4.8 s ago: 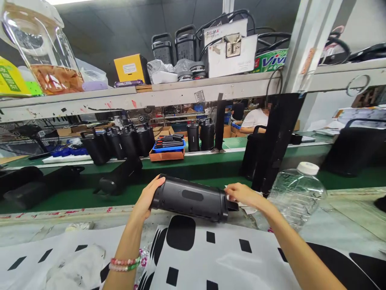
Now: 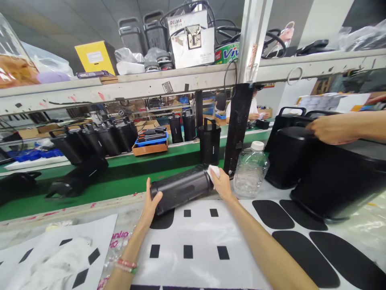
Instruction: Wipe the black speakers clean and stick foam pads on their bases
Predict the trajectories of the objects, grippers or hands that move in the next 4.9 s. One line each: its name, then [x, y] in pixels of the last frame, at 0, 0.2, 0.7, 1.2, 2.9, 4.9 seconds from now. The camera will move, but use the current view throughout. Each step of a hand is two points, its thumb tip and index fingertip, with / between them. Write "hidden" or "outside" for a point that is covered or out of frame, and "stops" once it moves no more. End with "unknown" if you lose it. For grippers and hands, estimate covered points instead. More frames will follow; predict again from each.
black speaker with handle: [182, 189] [182, 191] [179, 195] [181, 196] [190, 196] [186, 196]
white wiping cloth: [213, 172] [219, 171] [210, 179] [220, 174] [189, 196] [224, 177]
left hand: [157, 188]/[149, 178] [150, 188]/[146, 179] [152, 189]/[149, 181] [151, 188]/[150, 181] [153, 186]/[163, 190] [152, 189]/[153, 185]
right hand: [209, 167]/[210, 168] [214, 169]/[214, 174] [203, 187]/[210, 186] [215, 171]/[213, 169] [177, 209]/[168, 193] [222, 172]/[220, 175]

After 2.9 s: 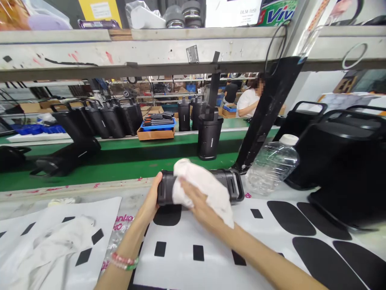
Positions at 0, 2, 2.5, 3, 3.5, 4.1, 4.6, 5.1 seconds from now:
black speaker with handle: [200, 187] [197, 187] [192, 189] [193, 189] [196, 188] [196, 189] [196, 189] [194, 183]
white wiping cloth: [202, 187] [240, 170] [209, 177] [203, 179] [231, 169] [232, 170] [232, 171] [239, 192]
left hand: [161, 173]/[171, 178] [161, 176]/[161, 172] [157, 175]/[161, 169] [158, 174]/[162, 169] [159, 174]/[161, 169] [164, 189]/[167, 172] [164, 189]/[164, 172] [157, 175]/[167, 175]
right hand: [188, 200]/[179, 182] [239, 165]/[234, 168] [196, 192]/[192, 177] [194, 193]/[187, 179] [227, 170]/[224, 174] [229, 172]/[236, 184] [230, 172]/[232, 181] [235, 172]/[236, 174]

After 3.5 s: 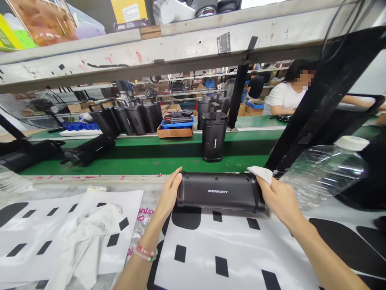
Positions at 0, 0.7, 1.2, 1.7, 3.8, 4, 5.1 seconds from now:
black speaker with handle: [218, 192] [219, 192] [218, 193] [216, 185] [223, 196] [225, 197] [246, 181]
white wiping cloth: [261, 174] [263, 176] [263, 177] [269, 202] [282, 187] [284, 187] [330, 134]
left hand: [180, 173]/[181, 168] [185, 189]/[188, 172] [185, 189]/[185, 171] [178, 173]/[187, 175] [172, 192]/[176, 166] [173, 208]/[175, 168] [257, 193]/[229, 136]
right hand: [257, 176]/[251, 179] [259, 178]/[267, 193] [260, 178]/[262, 188] [265, 178]/[267, 181] [287, 187]/[285, 190] [291, 187]/[287, 188] [370, 114]/[335, 137]

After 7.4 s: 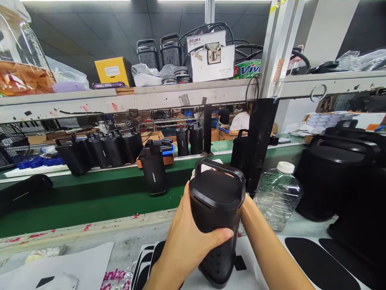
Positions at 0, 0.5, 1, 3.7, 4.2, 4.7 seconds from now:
black speaker with handle: [216, 222] [216, 234] [224, 222] hidden hidden hidden
white wiping cloth: hidden [231, 167] [286, 163] [133, 156] [151, 169] [223, 219]
black speaker with handle: [154, 169] [154, 169] [154, 169] [127, 177] [102, 187] [110, 198]
left hand: [225, 230]/[195, 181] [226, 227]/[188, 183] [240, 243]/[187, 188] [13, 182]/[37, 172] [27, 182]/[47, 175] [76, 180]/[109, 163]

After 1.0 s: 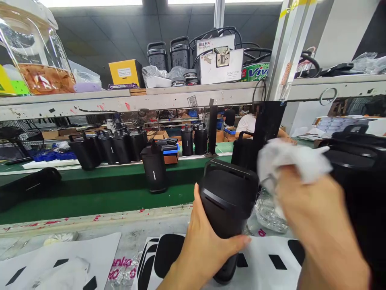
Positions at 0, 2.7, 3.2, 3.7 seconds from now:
white wiping cloth: [289, 163] [140, 153] [158, 165] [227, 213]
black speaker with handle: [154, 168] [135, 173] [116, 178] [133, 183]
left hand: [242, 237]/[192, 185] [46, 168]/[63, 162] [56, 170]/[71, 165] [96, 170]/[122, 157]
right hand: [270, 165]/[262, 149] [143, 134]/[145, 134] [152, 139]/[151, 142] [232, 172]/[223, 190]

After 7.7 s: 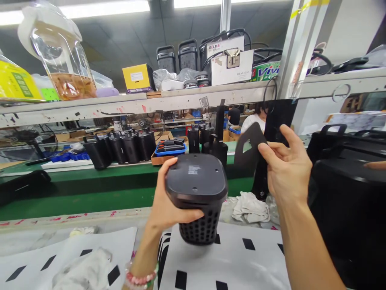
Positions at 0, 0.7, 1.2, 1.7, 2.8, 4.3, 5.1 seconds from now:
black speaker with handle: [198, 197] [226, 203] [228, 216] [208, 202] [220, 216] stops
black foam pad: [249, 150] [265, 158] [287, 169] [253, 181] [266, 193] [228, 211] [228, 212]
left hand: [201, 214]/[176, 161] [229, 240]/[208, 188] [227, 252]/[214, 188] [210, 227]/[194, 183] [220, 253]/[201, 175] [224, 259]/[193, 174] [228, 261]/[193, 177]

